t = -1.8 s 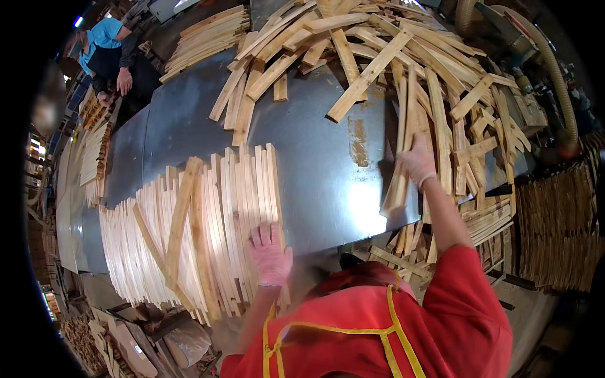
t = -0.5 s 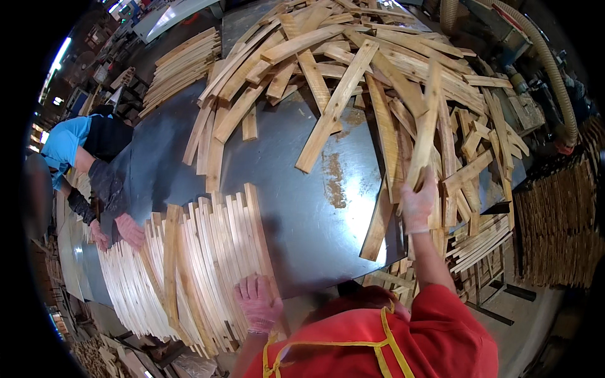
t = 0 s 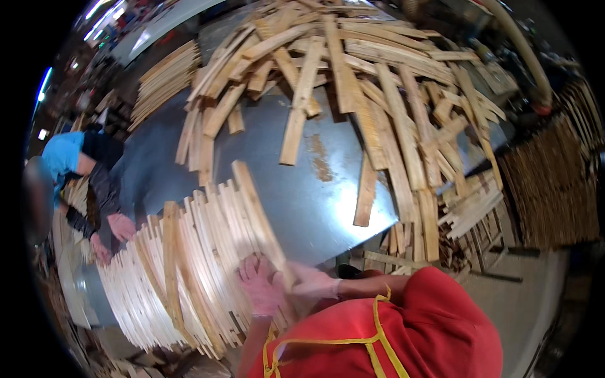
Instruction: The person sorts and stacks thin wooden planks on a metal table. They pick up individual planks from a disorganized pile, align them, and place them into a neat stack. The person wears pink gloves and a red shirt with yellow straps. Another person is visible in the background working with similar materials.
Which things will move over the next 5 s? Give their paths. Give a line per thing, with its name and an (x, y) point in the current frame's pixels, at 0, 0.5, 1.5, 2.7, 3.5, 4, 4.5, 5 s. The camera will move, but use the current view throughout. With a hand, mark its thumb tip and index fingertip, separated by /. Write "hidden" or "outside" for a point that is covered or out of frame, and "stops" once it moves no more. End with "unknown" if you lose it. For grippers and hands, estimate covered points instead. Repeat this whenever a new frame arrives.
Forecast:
thin wooden plank: (419, 123) (418, 107) (297, 102) (324, 189) (279, 223) hidden hidden hidden
thin wooden plank: (302, 99) (302, 99) (306, 107) (332, 188) (286, 221) hidden hidden hidden
thin wooden plank: (338, 64) (338, 64) (338, 64) (338, 64) (321, 134) (232, 253) (232, 262) (232, 262)
thin wooden plank: (395, 170) (395, 170) (395, 170) (395, 170) (395, 170) (398, 163) (287, 233) (287, 223)
thin wooden plank: hidden hidden hidden (412, 129) (412, 129) (412, 129) (412, 129) (396, 127)
left hand: (279, 277)/(263, 257) (278, 270)/(262, 250) (283, 274)/(269, 255) (291, 265)/(270, 244) (300, 244)/(278, 224) (253, 294)/(231, 280) (313, 260)/(288, 239) (309, 263)/(291, 242)
right hand: (295, 288)/(286, 258) (427, 136)/(436, 144) (291, 129)/(292, 121) (333, 240)/(343, 210) (319, 223)/(316, 222) (396, 185)/(405, 173) (317, 294)/(311, 277) (400, 142)/(405, 128)

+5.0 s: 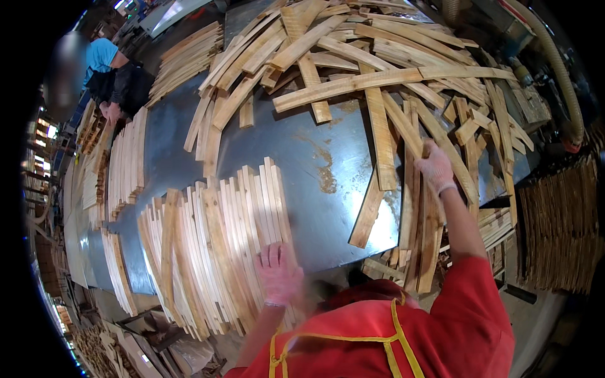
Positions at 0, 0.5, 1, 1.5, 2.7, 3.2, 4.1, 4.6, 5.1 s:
thin wooden plank: (416, 144) (363, 197) (299, 232) (299, 232) hidden hidden hidden hidden hidden
thin wooden plank: (380, 132) (380, 132) (380, 132) (262, 157) (304, 228) hidden hidden hidden hidden
thin wooden plank: hidden (302, 124) (302, 124) (302, 124) (334, 220) (309, 229) hidden hidden hidden
thin wooden plank: (369, 208) (369, 208) (369, 208) (369, 208) (369, 208) (357, 210) (316, 235) hidden hidden
thin wooden plank: hidden hidden hidden hidden (409, 192) (409, 192) (409, 192) (415, 195) (429, 198)
left hand: (298, 270)/(284, 247) (300, 271)/(285, 248) (308, 272)/(294, 249) (306, 281)/(295, 255) (320, 266)/(303, 239) (322, 266)/(307, 240) (324, 267)/(308, 239) (321, 268)/(306, 242) (330, 257)/(312, 232)
right hand: (418, 161)/(426, 147) (374, 234)/(380, 216) (305, 247)/(306, 233) (328, 147)/(315, 119) (333, 285)/(343, 252) (350, 239)/(362, 213) (378, 231)/(388, 212) (406, 218)/(420, 196) (400, 221)/(401, 207)

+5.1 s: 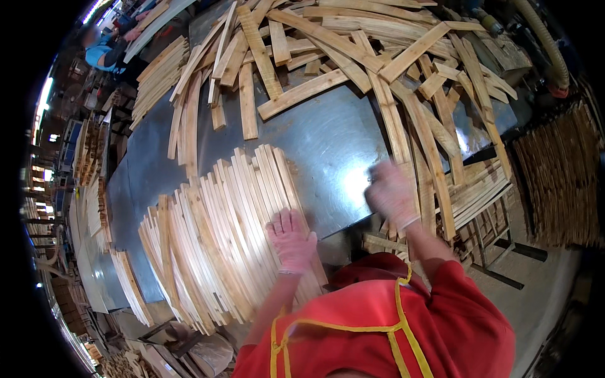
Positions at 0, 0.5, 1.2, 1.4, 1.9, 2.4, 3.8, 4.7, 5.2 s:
row of aligned wooden planks: (225, 241) (225, 241) (225, 241) (225, 241) (225, 241) (225, 241) (225, 241) (196, 255) (156, 276)
thin wooden plank: (210, 246) (210, 246) (210, 246) (210, 246) (210, 246) (210, 246) (210, 246) (199, 259) (148, 276)
thin wooden plank: (397, 156) (344, 166) (303, 226) hidden hidden hidden hidden hidden hidden
bundle of wooden planks: hidden hidden (297, 219) (297, 207) (305, 195) (221, 116) (286, 217) (255, 217) (195, 255)
left hand: (313, 233)/(292, 210) (315, 230)/(298, 208) (289, 303)/(293, 301) (336, 297)/(328, 286) (290, 203)/(268, 213) (235, 210)/(184, 197) (296, 284)/(304, 282) (279, 285)/(288, 281) (207, 316)/(210, 310)
right hand: (377, 186)/(377, 172) (368, 183)/(368, 161) (304, 224)/(313, 192) (312, 196)/(324, 174) (304, 173)/(313, 160) (274, 139)/(274, 97) (303, 220)/(314, 189) (273, 212)/(280, 196) (194, 259)/(202, 259)

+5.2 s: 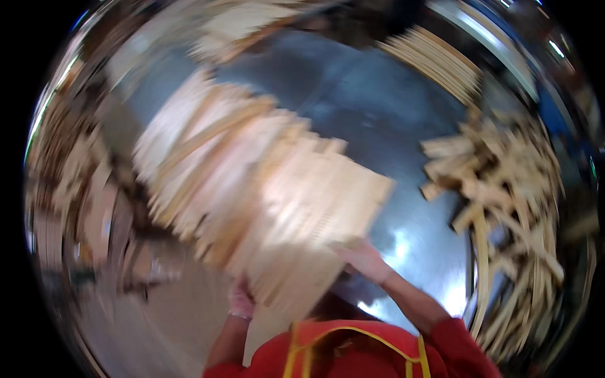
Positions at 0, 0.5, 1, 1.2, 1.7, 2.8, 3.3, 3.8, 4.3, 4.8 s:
bundle of wooden planks: (317, 232) (263, 196) stops
thin wooden plank: hidden hidden (432, 254) (404, 247) (388, 239) (290, 221) (290, 221) (290, 221) hidden hidden
thin wooden plank: hidden (520, 245) (520, 245) (526, 247) (426, 251) (296, 229) (296, 229) (296, 229) hidden hidden
thin wooden plank: hidden (472, 253) (472, 253) (472, 253) (472, 253) (443, 238) (412, 259) (394, 249) (331, 208) (318, 219)
thin wooden plank: hidden hidden hidden hidden (545, 284) (511, 258) (437, 279) (414, 259) (319, 265) (303, 270)
left hand: (240, 276)/(245, 271) (189, 234)/(185, 229) (371, 273)/(374, 239) (379, 269)/(383, 237) (384, 259)/(380, 238) (394, 275)/(394, 244) (359, 291)/(356, 267) (356, 290)/(357, 265) (302, 258)/(310, 251) (300, 259)/(306, 236)
right hand: (336, 252)/(331, 252) (415, 209)/(421, 196) (436, 267)/(445, 256) (487, 250)/(497, 255) (362, 302)/(387, 278) (498, 249)/(496, 255) (394, 279)/(395, 272) (363, 266)/(363, 253) (306, 238)/(317, 229) (321, 260)/(312, 246)

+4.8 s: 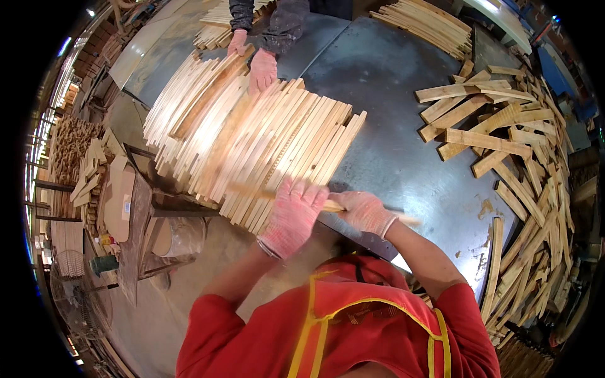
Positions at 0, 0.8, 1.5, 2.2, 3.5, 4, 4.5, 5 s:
thin wooden plank: (321, 203) (273, 174) hidden hidden (262, 177) stops
thin wooden plank: (493, 267) (493, 267) (493, 267) (493, 267) (399, 212) (423, 190) (332, 178) (316, 190)
thin wooden plank: hidden hidden (444, 160) (468, 145) (317, 183) (317, 183) hidden hidden
thin wooden plank: hidden hidden (526, 230) (526, 230) (455, 225) (430, 195) (338, 180) (320, 196)
thin wooden plank: hidden hidden hidden hidden hidden (512, 177) (512, 177) (493, 171)
left hand: (318, 207)/(322, 183) (305, 180)/(294, 170) (276, 183)/(273, 154) (416, 173)/(422, 143) (361, 241)/(358, 212) (397, 236)/(392, 216) (306, 220)/(297, 198) (367, 242)/(369, 219)
right hand: (339, 209)/(329, 197) (363, 109)/(358, 109) (413, 226)/(418, 216) (502, 246)/(507, 249) (441, 239)/(460, 231) (401, 225)/(407, 214) (465, 241)/(468, 236) (499, 208)/(513, 196)

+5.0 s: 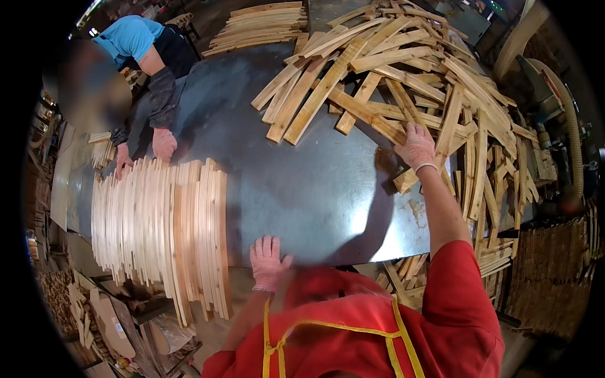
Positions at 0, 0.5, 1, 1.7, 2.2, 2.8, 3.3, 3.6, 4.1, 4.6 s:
thin wooden plank: (371, 116) (319, 195) (303, 197) (226, 226) (227, 238) hidden hidden hidden hidden hidden
thin wooden plank: (408, 109) (411, 113) (323, 181) (318, 199) (304, 205) (235, 230) hidden hidden hidden hidden
thin wooden plank: (450, 123) (449, 116) (347, 186) (286, 198) (296, 205) (227, 229) hidden hidden hidden hidden
thin wooden plank: hidden (428, 162) (428, 162) (428, 162) (428, 162) (428, 162) (384, 201) (343, 221) (241, 240) (241, 241)
thin wooden plank: hidden hidden (412, 121) (412, 121) (412, 121) (412, 121) (412, 121) (405, 128) (320, 203) (327, 201)
left hand: (288, 257)/(275, 238) (285, 259)/(272, 239) (299, 246)/(283, 224) (234, 262)/(217, 245) (291, 270)/(293, 257) (242, 276)/(220, 259) (334, 244)/(326, 215) (317, 255)/(308, 233) (246, 265)/(232, 244) (290, 244)/(275, 220)
right hand: (400, 145)/(408, 123) (430, 145)/(450, 135) (329, 242)/(355, 216) (319, 200)/(330, 175) (297, 223)/(305, 203) (424, 173)/(433, 174) (357, 237)/(352, 232) (434, 161)/(451, 143) (350, 237)/(346, 226) (418, 174)/(439, 165)

